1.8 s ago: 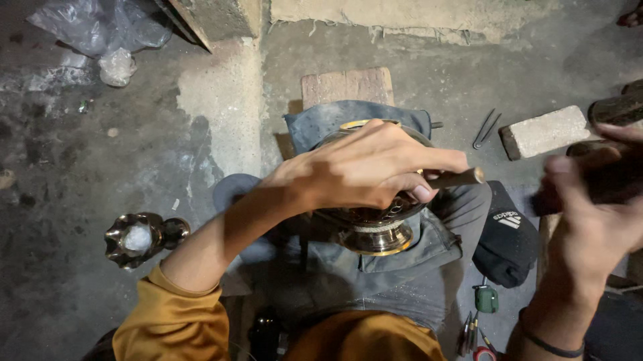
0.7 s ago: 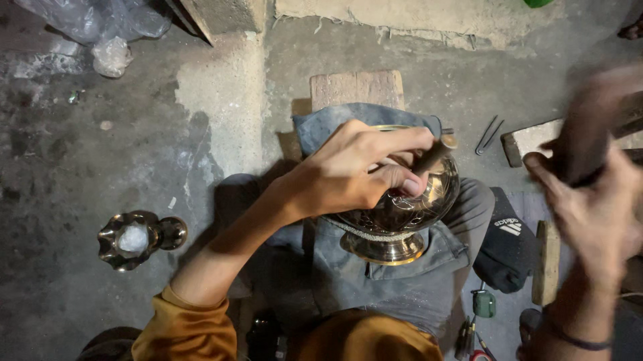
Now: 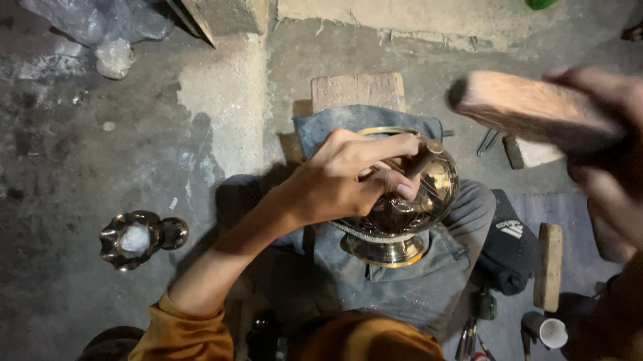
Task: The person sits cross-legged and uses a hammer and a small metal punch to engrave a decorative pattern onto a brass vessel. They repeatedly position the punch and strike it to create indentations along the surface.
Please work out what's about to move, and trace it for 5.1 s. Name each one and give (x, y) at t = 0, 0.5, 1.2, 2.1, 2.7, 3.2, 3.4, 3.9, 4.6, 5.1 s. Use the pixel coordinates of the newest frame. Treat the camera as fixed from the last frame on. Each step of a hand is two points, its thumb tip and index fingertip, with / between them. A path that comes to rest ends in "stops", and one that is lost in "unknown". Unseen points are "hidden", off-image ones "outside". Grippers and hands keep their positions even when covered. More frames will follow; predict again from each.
small metal punch: (419, 163) (423, 166) (453, 197) (457, 199) (449, 192) (401, 171) (379, 167) (349, 180) (353, 178) (403, 165)
wooden block mallet: (543, 112) (518, 124) (609, 206) (595, 205) (596, 177) (459, 120) (419, 116) (349, 120) (381, 127) (502, 85)
left hand: (414, 181)/(420, 165) (408, 173)/(421, 153) (417, 186)/(466, 189) (421, 190)/(467, 198) (420, 199)/(452, 188) (388, 172)/(398, 174) (380, 169)/(381, 170) (373, 185)/(363, 185) (376, 184)/(368, 183) (391, 174)/(396, 172)
right hand: (549, 154)/(547, 114) (539, 164)/(517, 100) (554, 222)/(592, 173) (551, 218)/(568, 204) (546, 196)/(562, 169) (519, 119)/(489, 72) (485, 95)/(438, 68) (423, 83)/(356, 60) (460, 81)/(381, 63) (548, 145)/(497, 100)

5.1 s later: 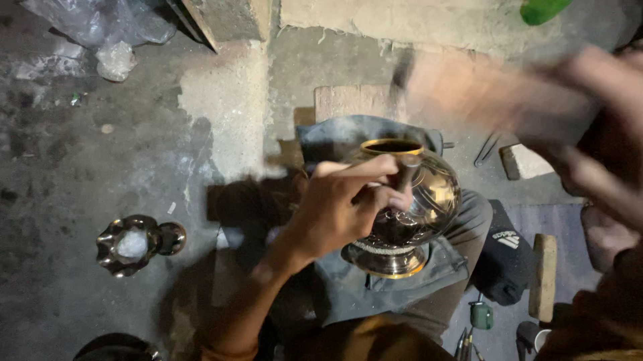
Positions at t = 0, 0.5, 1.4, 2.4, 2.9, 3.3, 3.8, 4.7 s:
small metal punch: (405, 176) (437, 183) (425, 169) (445, 179) (452, 194) (449, 209) (450, 216) (444, 238)
wooden block mallet: (502, 100) (584, 133) (586, 161) (611, 133) (620, 162) (553, 191) (564, 211) (626, 299)
left hand: (393, 185)/(398, 183) (410, 185)/(439, 178) (412, 182)/(426, 172) (416, 182)/(445, 171) (422, 202)/(455, 188) (413, 216)/(457, 206) (419, 225)/(457, 217) (394, 214)/(454, 238)
right hand: (546, 160)/(497, 115) (570, 164)/(566, 151) (511, 185)/(570, 136) (570, 162)/(566, 135) (563, 181)/(575, 165) (568, 221)/(586, 183) (554, 237)/(584, 186) (586, 251)/(599, 245)

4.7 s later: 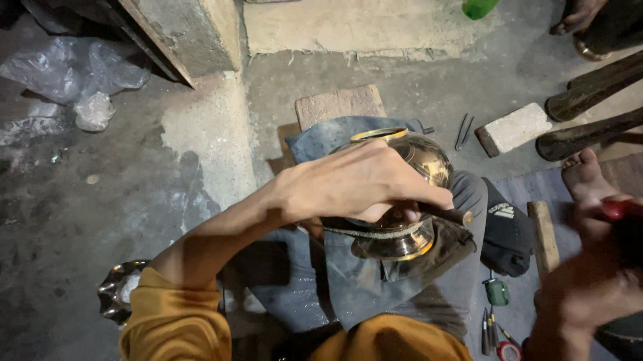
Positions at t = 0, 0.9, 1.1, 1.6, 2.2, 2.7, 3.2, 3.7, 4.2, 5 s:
small metal punch: (444, 213) (432, 226) (430, 227) (406, 170) (452, 194) (459, 214) (452, 216) (434, 185) (409, 166) (405, 183)
wooden block mallet: (621, 231) (597, 238) (594, 240) (518, 183) (562, 177) (627, 218) (572, 228) (525, 178) (494, 123) (496, 151)
left hand: (392, 201)/(454, 210) (393, 217)/(436, 218) (391, 217)/(437, 222) (390, 170)/(423, 172) (428, 200)/(475, 193) (427, 207)/(476, 213) (407, 199)/(465, 210) (415, 189)/(454, 180) (386, 172)/(414, 156) (378, 182)/(405, 186)
right hand: (574, 196)/(583, 187) (552, 205)/(587, 184) (518, 214)/(525, 198) (500, 204)/(519, 172) (516, 186)/(541, 168) (565, 197)/(588, 189) (540, 203)/(564, 191) (519, 178)/(531, 151) (487, 143)/(481, 78) (528, 171)/(519, 117)

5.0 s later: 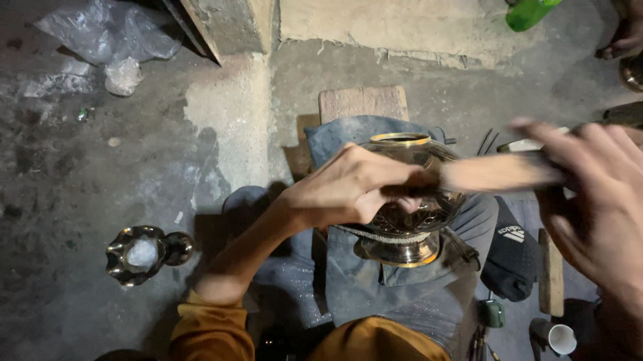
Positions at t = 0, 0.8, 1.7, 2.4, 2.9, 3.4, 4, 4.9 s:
small metal punch: (418, 192) (357, 130) (394, 165) (400, 178) (381, 179) (361, 192) (355, 193) (346, 204)
wooden block mallet: (517, 172) (541, 162) (508, 182) (439, 143) (415, 140) (370, 153) (336, 178) (319, 197)
left hand: (390, 186)/(418, 194) (361, 134)/(362, 126) (391, 176)/(399, 168) (394, 184)/(400, 184) (376, 181)/(387, 180) (367, 189)/(370, 196) (355, 195)/(359, 198) (351, 204)/(356, 204)
right hand: (548, 198)/(548, 141) (486, 190)/(512, 156) (474, 198)/(481, 200) (506, 150)/(464, 101) (475, 134)/(440, 71) (464, 119)/(392, 100) (427, 120)/(346, 117) (392, 175)/(334, 150)

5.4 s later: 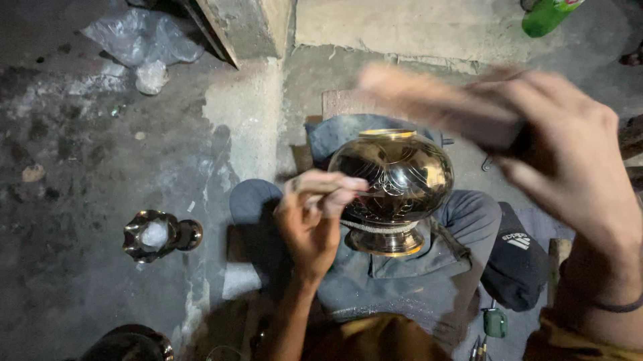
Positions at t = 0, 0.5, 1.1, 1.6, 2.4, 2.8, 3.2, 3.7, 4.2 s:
small metal punch: (327, 187) (378, 164) (380, 165) (387, 172) (394, 186) (398, 183) (403, 181) (415, 185) (418, 195)
wooden block mallet: (452, 108) (519, 84) (399, 129) (419, 135) (456, 163) (462, 162) (571, 117) (518, 159) (508, 171)
left hand: (341, 188)/(335, 181) (384, 171)/(384, 171) (382, 172)/(383, 173) (383, 176)/(391, 177) (394, 186)/(405, 173) (393, 190)/(404, 174) (390, 191)/(407, 168) (404, 199)/(415, 174) (398, 202)/(419, 184)
right hand: (469, 148)/(460, 93) (499, 150)/(518, 110) (480, 126)/(427, 74) (491, 125)/(434, 83) (540, 180)/(520, 108) (529, 181)/(504, 121) (489, 165)/(558, 68) (506, 175)/(493, 123) (521, 191)/(510, 147)

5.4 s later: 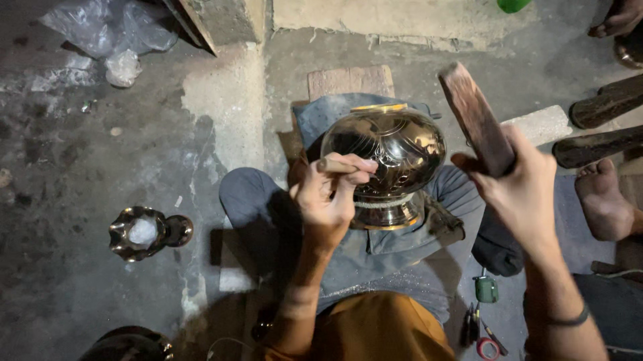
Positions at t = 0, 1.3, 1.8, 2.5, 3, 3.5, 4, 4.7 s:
small metal punch: (344, 167) (324, 186) (367, 138) (375, 142) (387, 147) (395, 146) (410, 157) (404, 164)
wooden block mallet: (478, 120) (377, 146) (442, 62) (385, 105) (433, 110) (509, 91) (456, 130) (552, 128)
left hand: (358, 165)/(354, 167) (347, 177)/(347, 166) (375, 147)/(376, 146) (376, 150)/(378, 154) (385, 152)/(387, 147) (390, 157)/(396, 142) (385, 162)/(403, 146) (395, 179)/(408, 154)
right hand: (459, 158)/(483, 146) (465, 135)/(423, 104) (501, 79)/(491, 38) (452, 87)/(403, 50) (508, 116)/(467, 60) (512, 133)/(499, 55) (523, 151)/(494, 95) (516, 144)/(542, 103)

